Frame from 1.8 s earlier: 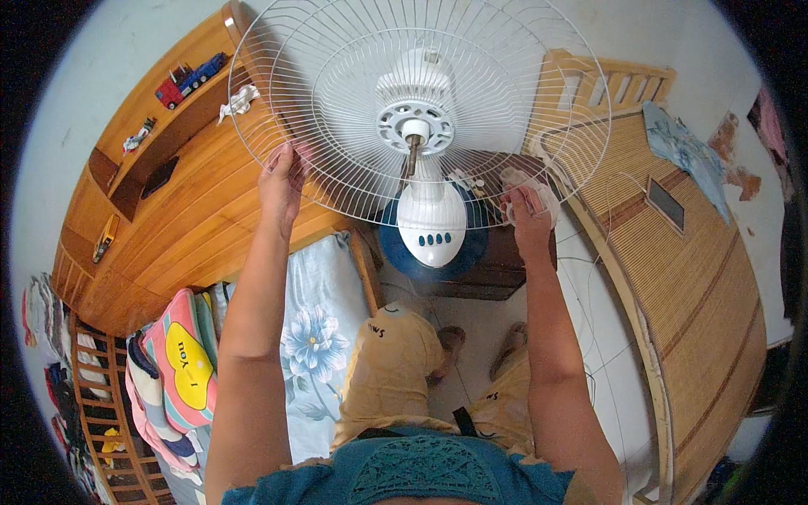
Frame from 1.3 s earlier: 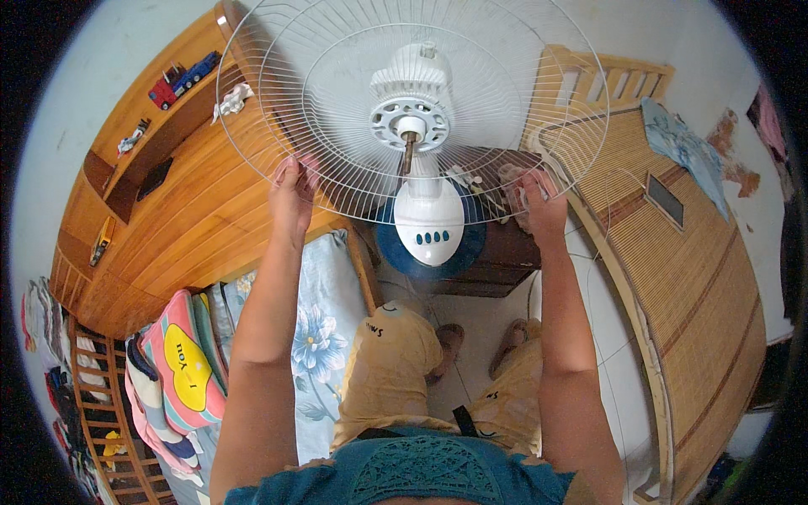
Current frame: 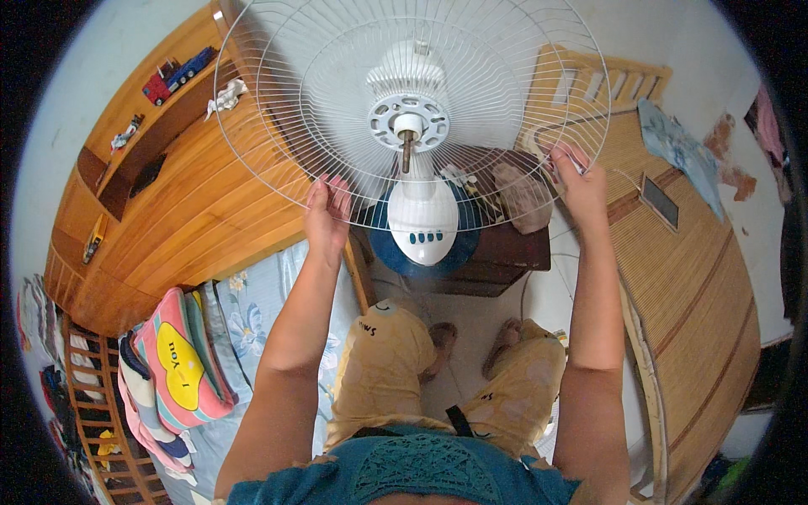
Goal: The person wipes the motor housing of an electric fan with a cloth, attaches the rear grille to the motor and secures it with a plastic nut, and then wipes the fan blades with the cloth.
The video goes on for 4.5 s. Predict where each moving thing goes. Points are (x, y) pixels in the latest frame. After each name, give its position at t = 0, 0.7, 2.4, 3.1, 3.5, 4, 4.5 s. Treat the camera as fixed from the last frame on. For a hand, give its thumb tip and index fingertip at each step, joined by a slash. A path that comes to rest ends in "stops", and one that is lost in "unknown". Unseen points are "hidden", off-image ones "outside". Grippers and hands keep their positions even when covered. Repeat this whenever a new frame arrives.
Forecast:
white plastic ring nut: (574, 164) (594, 159) (597, 122) (598, 116) (596, 115) hidden hidden
left hand: (318, 183)/(325, 176) (335, 191)/(342, 185) (384, 140)/(410, 151) (391, 115)/(424, 141) (395, 118)/(420, 136) (394, 119)/(420, 136) (418, 137)/(429, 146)
right hand: (555, 150)/(551, 144) (570, 143)/(565, 138) (571, 105)/(572, 105) (571, 95)/(571, 92) (571, 98)/(575, 93) (473, 154)/(465, 137) (412, 123)/(430, 122)

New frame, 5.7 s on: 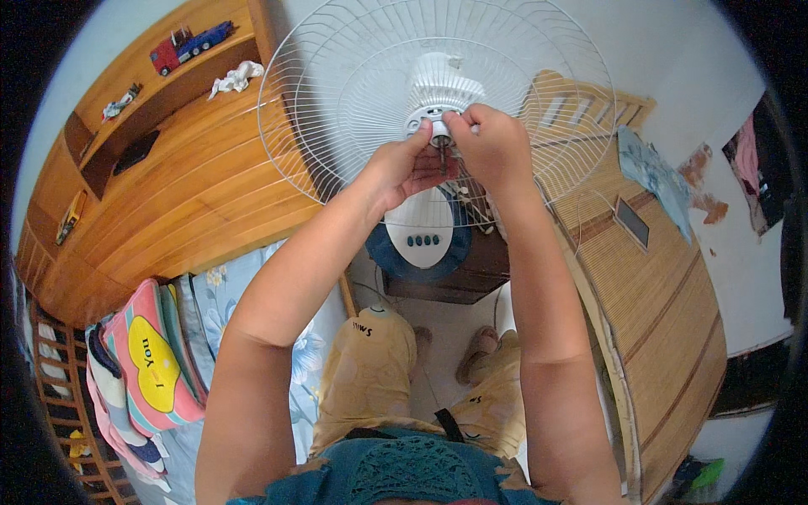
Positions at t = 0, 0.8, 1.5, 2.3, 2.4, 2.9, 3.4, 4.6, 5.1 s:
white plastic ring nut: (473, 129) (473, 213) (464, 198) (443, 141) (441, 141) (446, 135) stops
left hand: (426, 119)/(446, 151) (426, 120)/(446, 148) (426, 121)/(447, 148) (424, 118)/(452, 140) (423, 118)/(452, 140) (430, 125)/(452, 136) (431, 123)/(450, 136) (417, 119)/(435, 141) (419, 123)/(441, 143)
right hand: (454, 116)/(467, 130) (494, 194)/(475, 184) (473, 196)/(473, 175) (458, 153)/(462, 139) (457, 152)/(461, 139) (461, 145)/(465, 134) (458, 156)/(467, 125) (442, 151)/(453, 120) (445, 163)/(454, 125)

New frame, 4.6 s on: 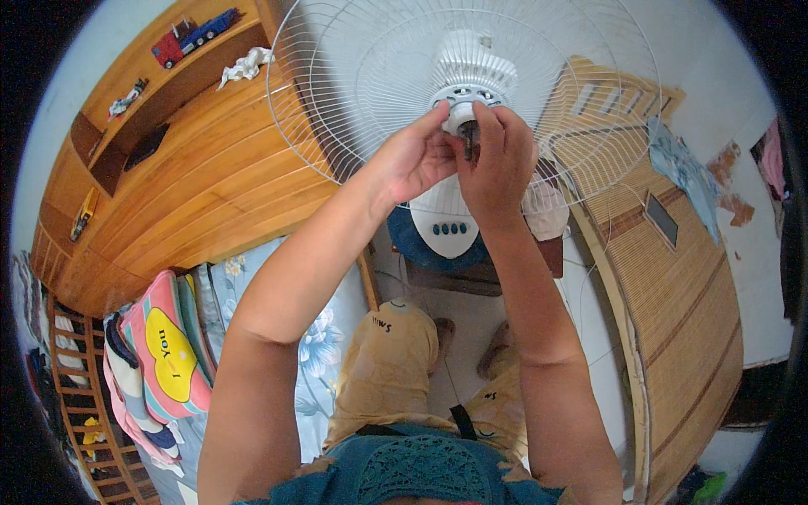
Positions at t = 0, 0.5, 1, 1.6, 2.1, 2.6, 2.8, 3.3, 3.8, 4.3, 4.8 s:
white electric fan body with blue base: (448, 181) (448, 181) (448, 181) (448, 181) (448, 181) (448, 181) (448, 181) (460, 169) (458, 172) (456, 168) (459, 165)
left hand: (440, 105)/(461, 129) (443, 108)/(468, 131) (441, 103)/(471, 124) (438, 101)/(473, 119) (434, 97)/(470, 119) (431, 93)/(469, 111) (435, 91)/(475, 111) (430, 95)/(467, 117) (436, 89)/(475, 117) (423, 92)/(467, 114) (424, 91)/(464, 112)
right hand: (469, 140)/(481, 107) (472, 153)/(482, 112) (480, 151)/(490, 112) (460, 150)/(493, 110) (455, 151)/(493, 111) (454, 151)/(487, 107) (464, 155)/(491, 109) (616, 115)/(624, 96) (614, 77)/(610, 74) (607, 65)/(619, 47) (666, 148)/(652, 147)

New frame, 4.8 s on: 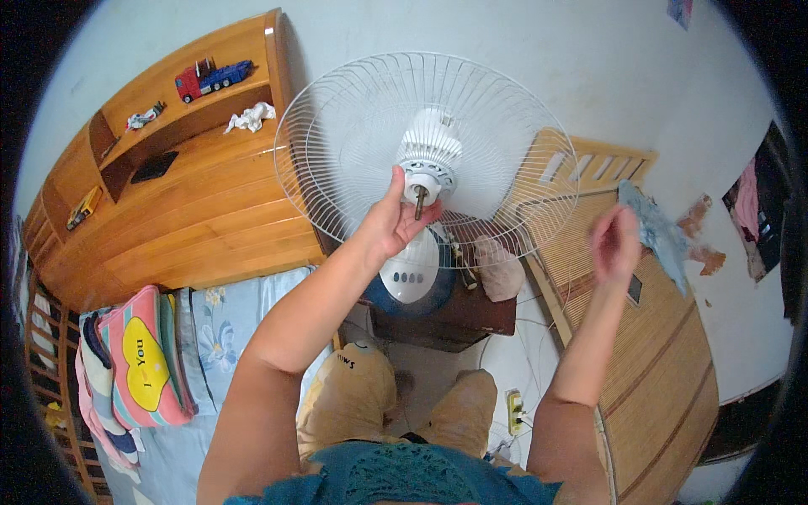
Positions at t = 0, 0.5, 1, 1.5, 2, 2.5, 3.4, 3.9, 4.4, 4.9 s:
white wire rear fan grille: (427, 162) (422, 167) (420, 168) (410, 167) (429, 189) (434, 188) (438, 183) (443, 182) (429, 176) (431, 185)
white plastic ring nut: (422, 189) (413, 191) (410, 191) (403, 183) (419, 203) (424, 202) (428, 199) (430, 199) (431, 199) (436, 206)
white electric fan body with blue base: (417, 232) (416, 225) (419, 221) (416, 215) (424, 233) (417, 240) (403, 237) (408, 246) (402, 241) (422, 235)
left hand: (392, 167)/(425, 186) (385, 165)/(421, 200) (385, 164)/(420, 199) (378, 161)/(413, 189) (398, 175)/(427, 199) (404, 172)/(433, 185) (416, 168)/(441, 186) (431, 172)/(451, 189) (423, 171)/(449, 196) (399, 247)/(402, 265)
right hand: (602, 215)/(589, 215) (474, 199)/(460, 197) (458, 154)/(423, 157) (467, 128)/(430, 130) (480, 147)/(446, 153) (490, 158)/(464, 161) (439, 268)/(442, 239) (409, 221)/(426, 181) (427, 216)/(436, 173) (440, 223)/(449, 185)

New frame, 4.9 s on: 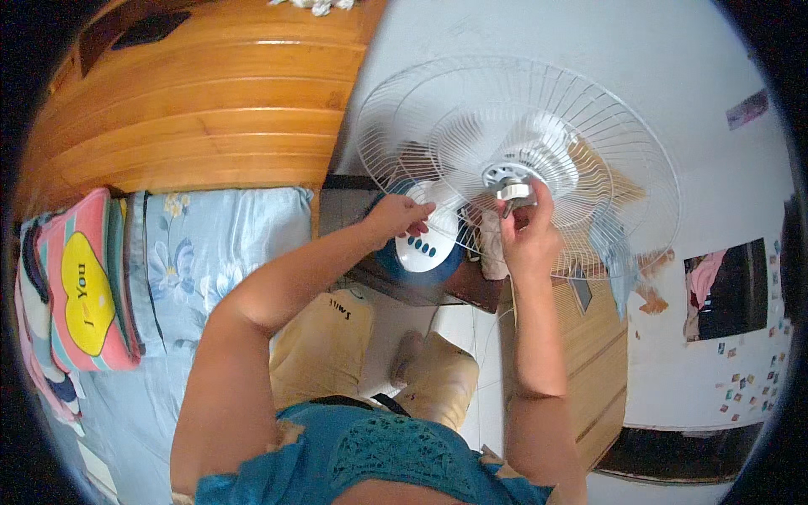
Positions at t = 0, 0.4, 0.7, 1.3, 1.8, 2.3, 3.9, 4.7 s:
white wire rear fan grille: (515, 169) (515, 167) (516, 172) (541, 175) (540, 176) (543, 175) (536, 165) (539, 167)
white plastic ring nut: (513, 192) (510, 191) (510, 192) (526, 199) (524, 197) (525, 196) (529, 219) (525, 211)
white electric fan body with blue base: (461, 202) (459, 199) (457, 193) (496, 199) (501, 194) stops
left hand: (436, 206)/(426, 224) (387, 235)/(367, 219) (385, 243)/(365, 210) (394, 287)/(382, 249) (392, 172)/(382, 147) (389, 159)/(391, 164) (394, 164)/(399, 169) (390, 174)/(392, 175)
right hand: (507, 208)/(537, 180) (497, 203)/(535, 187) (496, 203)/(531, 189) (517, 206)/(535, 198) (511, 202)/(536, 196) (508, 193)/(542, 200) (525, 208)/(549, 197) (518, 211)/(549, 199)

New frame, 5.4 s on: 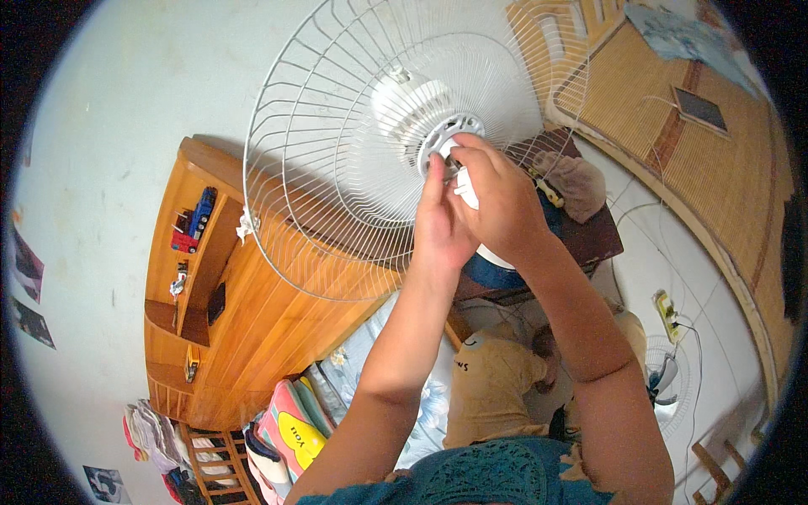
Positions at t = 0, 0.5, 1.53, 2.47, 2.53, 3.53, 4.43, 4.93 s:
white plastic ring nut: (466, 188) (593, 165) (611, 111) (615, 123) (613, 123) (560, 175) (531, 176) (470, 191)
left hand: (429, 158)/(481, 150) (426, 152)/(463, 147) (413, 166)/(453, 159) (404, 157)/(467, 164) (404, 158)/(462, 163) (417, 157)/(457, 157) (432, 149)/(465, 151) (427, 148)/(466, 152)
right hand: (460, 188)/(461, 150) (570, 141)/(588, 136) (579, 93)/(601, 100) (582, 102)/(600, 108) (582, 102)/(600, 108) (548, 176)/(548, 152) (510, 184)/(518, 156) (460, 204)/(480, 159)

